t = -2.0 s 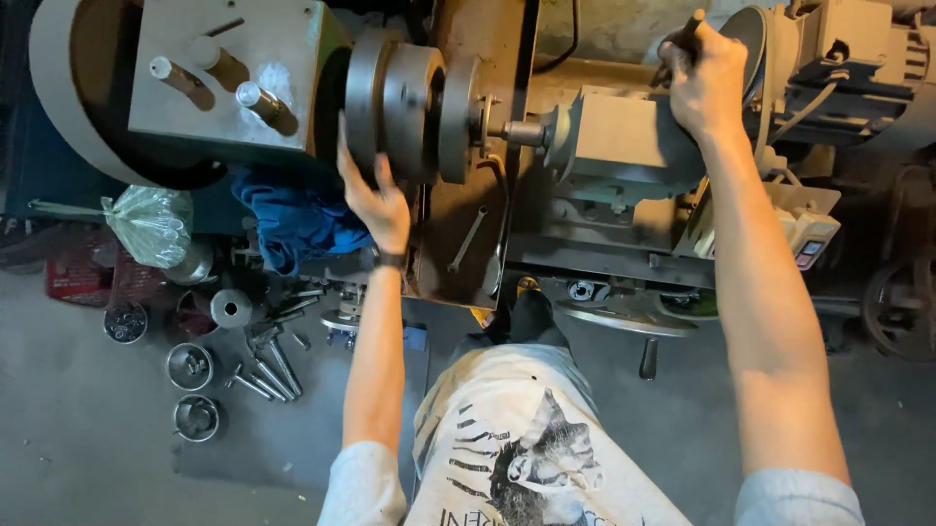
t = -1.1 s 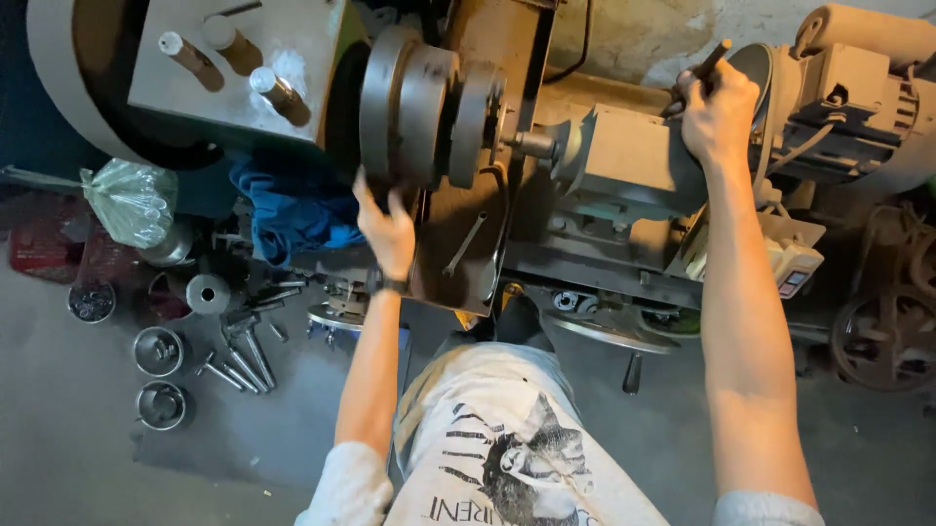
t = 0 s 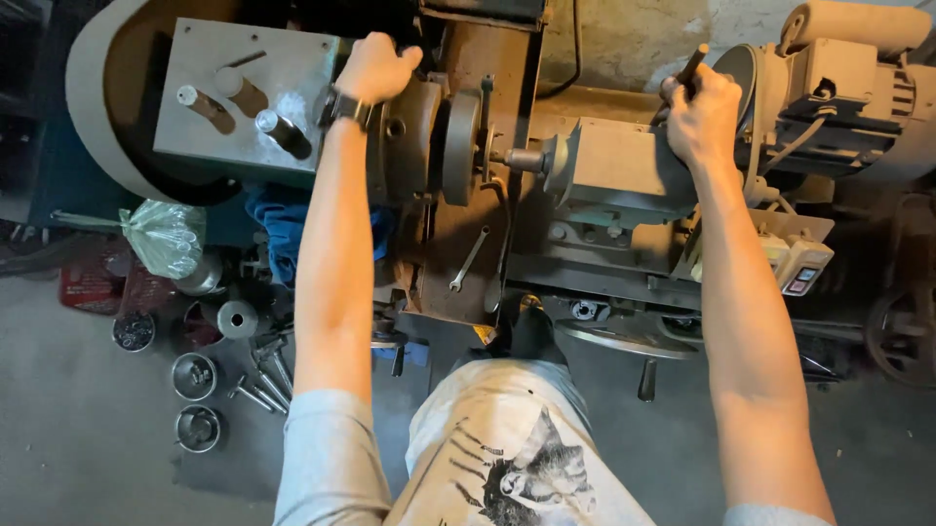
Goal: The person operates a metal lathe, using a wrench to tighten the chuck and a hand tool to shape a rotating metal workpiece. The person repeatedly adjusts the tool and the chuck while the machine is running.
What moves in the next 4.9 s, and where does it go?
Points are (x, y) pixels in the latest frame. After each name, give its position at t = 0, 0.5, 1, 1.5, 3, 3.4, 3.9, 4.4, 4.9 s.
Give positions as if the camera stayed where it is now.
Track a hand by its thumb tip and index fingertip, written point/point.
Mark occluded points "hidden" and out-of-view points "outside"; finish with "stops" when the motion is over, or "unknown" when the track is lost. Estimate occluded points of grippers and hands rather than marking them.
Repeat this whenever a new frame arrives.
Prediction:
T-handle chuck key: (684, 77) (686, 79) (687, 77) (525, 21) (702, 81) (690, 74) (528, 26) (674, 66) (677, 80)
left hand: (417, 56)/(394, 44) (395, 200)/(369, 179) (400, 68)/(379, 59) (409, 58)/(382, 74) (391, 146)/(360, 117) (407, 66)/(386, 72) (407, 62)/(382, 75) (393, 121)/(366, 98) (396, 148)/(374, 120)
right hand: (678, 82)/(669, 90) (682, 82)/(670, 88) (678, 68)/(678, 89) (517, 22)/(514, 19) (692, 79)/(682, 94) (679, 63)/(672, 72) (525, 24)/(520, 31) (675, 62)/(679, 49) (663, 85)/(667, 85)

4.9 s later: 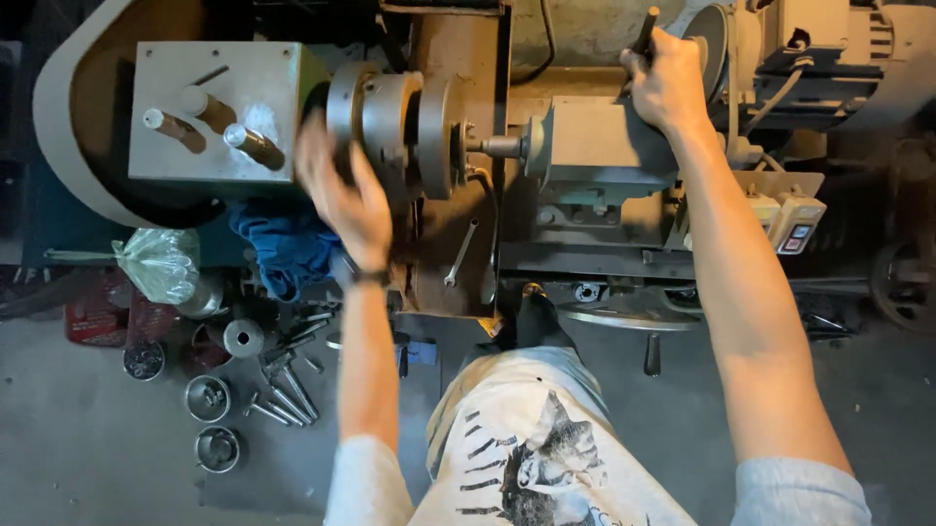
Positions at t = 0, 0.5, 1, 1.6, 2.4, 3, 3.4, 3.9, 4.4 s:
T-handle chuck key: (641, 44) (651, 38) (649, 42) (647, 39) (646, 42) (649, 38) (529, 31) (458, 29) hidden
left hand: (360, 145)/(332, 119) (366, 190)/(334, 174) (343, 323)/(321, 322) (372, 56)/(356, 54) (361, 275)/(350, 262) (357, 148)/(321, 123) (370, 60)/(348, 50) (372, 50)/(346, 68) (354, 104)/(330, 88)
right hand: (626, 50)/(631, 50) (638, 43)/(634, 51) (633, 44)/(631, 53) (633, 46)/(632, 55) (628, 48)/(631, 59) (637, 44)/(634, 54) outside (446, 13)/(443, 7) unknown

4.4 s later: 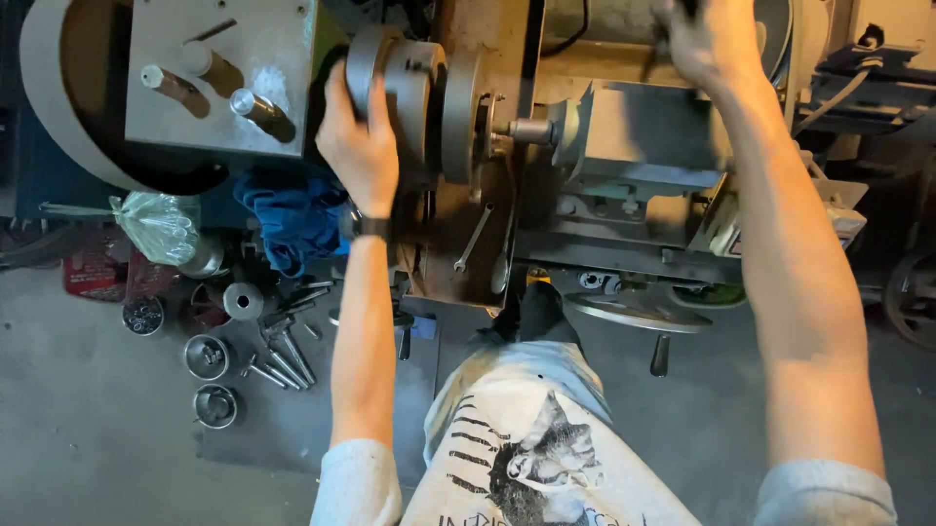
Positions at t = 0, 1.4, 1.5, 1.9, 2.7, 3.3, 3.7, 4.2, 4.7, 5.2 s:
T-handle chuck key: hidden (692, 19) (747, 12) hidden hidden hidden hidden hidden hidden hidden
small open-end wrench: (474, 238) (474, 238) (474, 238) (474, 238) (462, 253) (498, 172) (493, 170) (504, 189) (501, 177) (495, 176)
left hand: (376, 88)/(349, 67) (399, 221)/(373, 198) (391, 221)/(370, 206) (386, 48)/(381, 30) (384, 39)/(354, 13) (389, 39)/(365, 31) (381, 56)/(363, 39) (373, 94)/(345, 66) (384, 92)/(350, 57) (383, 62)/(360, 44)

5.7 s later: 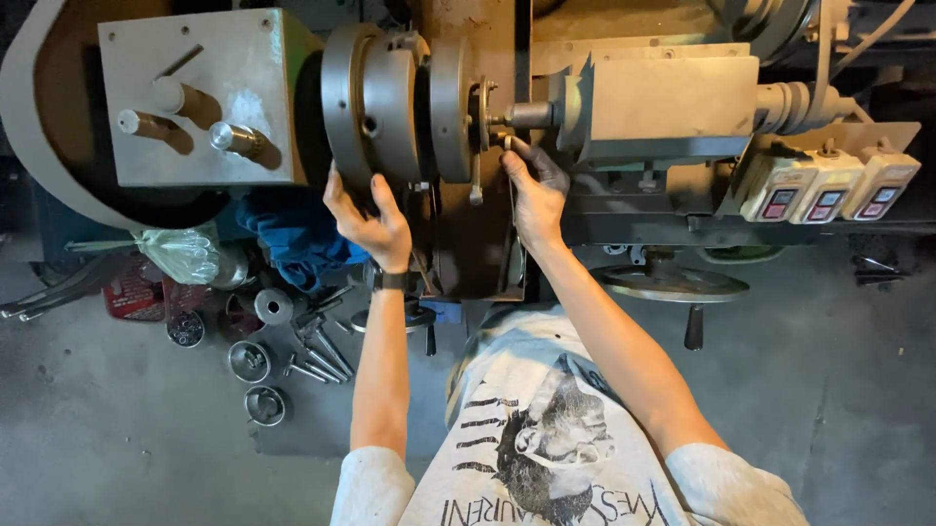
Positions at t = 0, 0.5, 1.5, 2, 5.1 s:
round metal lathe chuck: (393, 110) (395, 108) (395, 115) (404, 151) (404, 151)
small open-end wrench: (512, 172) (495, 167) (502, 214) (499, 221) (499, 221)
left hand: (367, 177)/(326, 163) (351, 85)/(319, 61) (359, 129)/(322, 106) (372, 349)/(355, 343) (364, 305)/(372, 311)
right hand: (503, 152)/(511, 138) (490, 150)/(492, 137) (500, 282)/(494, 281) (497, 256)/(470, 260) (676, 97)/(678, 117)

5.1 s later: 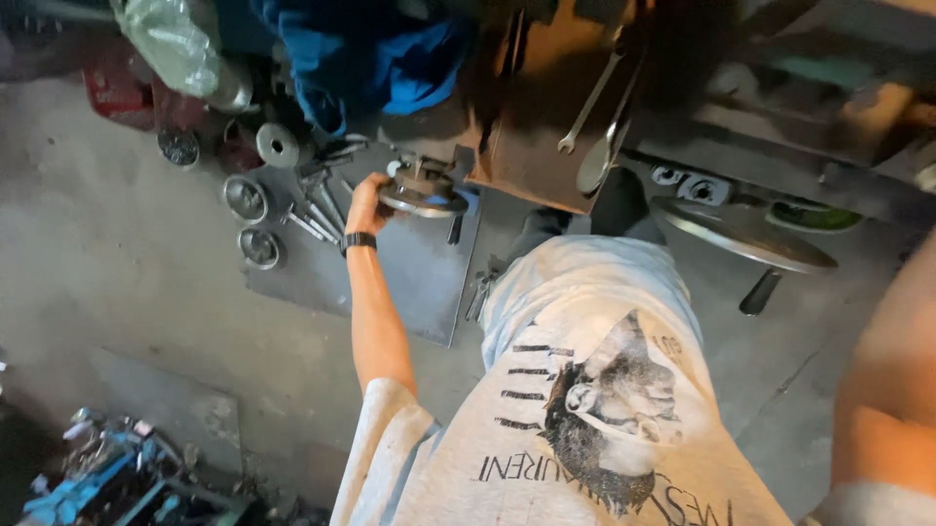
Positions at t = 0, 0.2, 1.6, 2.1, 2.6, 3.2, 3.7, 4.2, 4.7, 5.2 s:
small metal handwheel with crank: (421, 197) (422, 207) (417, 207) (418, 199) (424, 206) (449, 270) (449, 270) (419, 211) (419, 206) (452, 254)
left hand: (384, 173)/(391, 181) (344, 170)/(334, 180) (373, 201)/(376, 214) (397, 191)/(372, 196) (399, 183)/(378, 207) outside (436, 157)/(425, 134) (400, 196)/(378, 199) (395, 196)/(381, 199) outside
right hand: outside/(906, 14) outside outside unknown

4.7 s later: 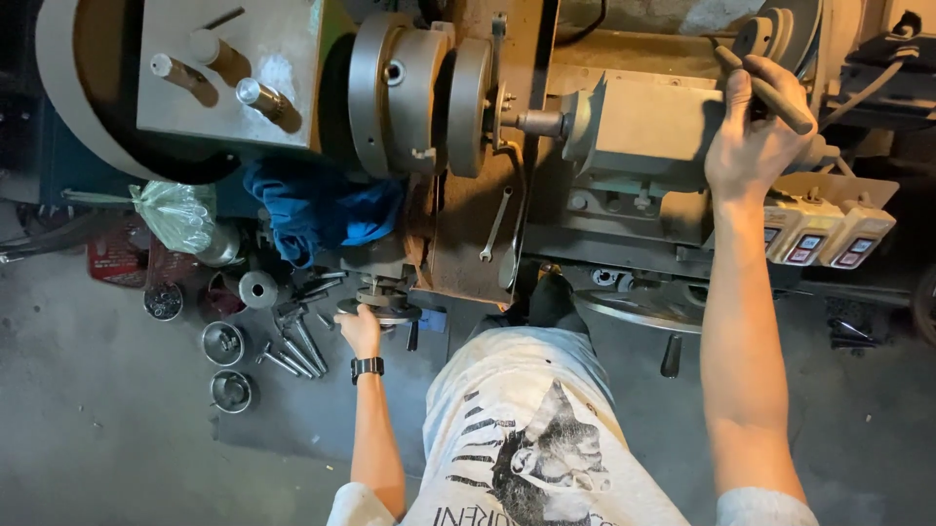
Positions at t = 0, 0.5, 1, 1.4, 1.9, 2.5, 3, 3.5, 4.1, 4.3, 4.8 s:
small metal handwheel with crank: (379, 311) (388, 319) (388, 319) (388, 319) (379, 312) (397, 324) (397, 324) (397, 324) (380, 314) (391, 318) (391, 318)
left hand: (359, 309)/(347, 313) (403, 124)/(376, 83) (384, 98)/(355, 72) (351, 304)/(323, 306) (363, 308)/(346, 315) (395, 163)/(370, 131) (383, 65)/(353, 39) (350, 302)/(314, 314) (362, 309)/(349, 315) (370, 301)/(326, 311) (400, 6)/(378, 26)

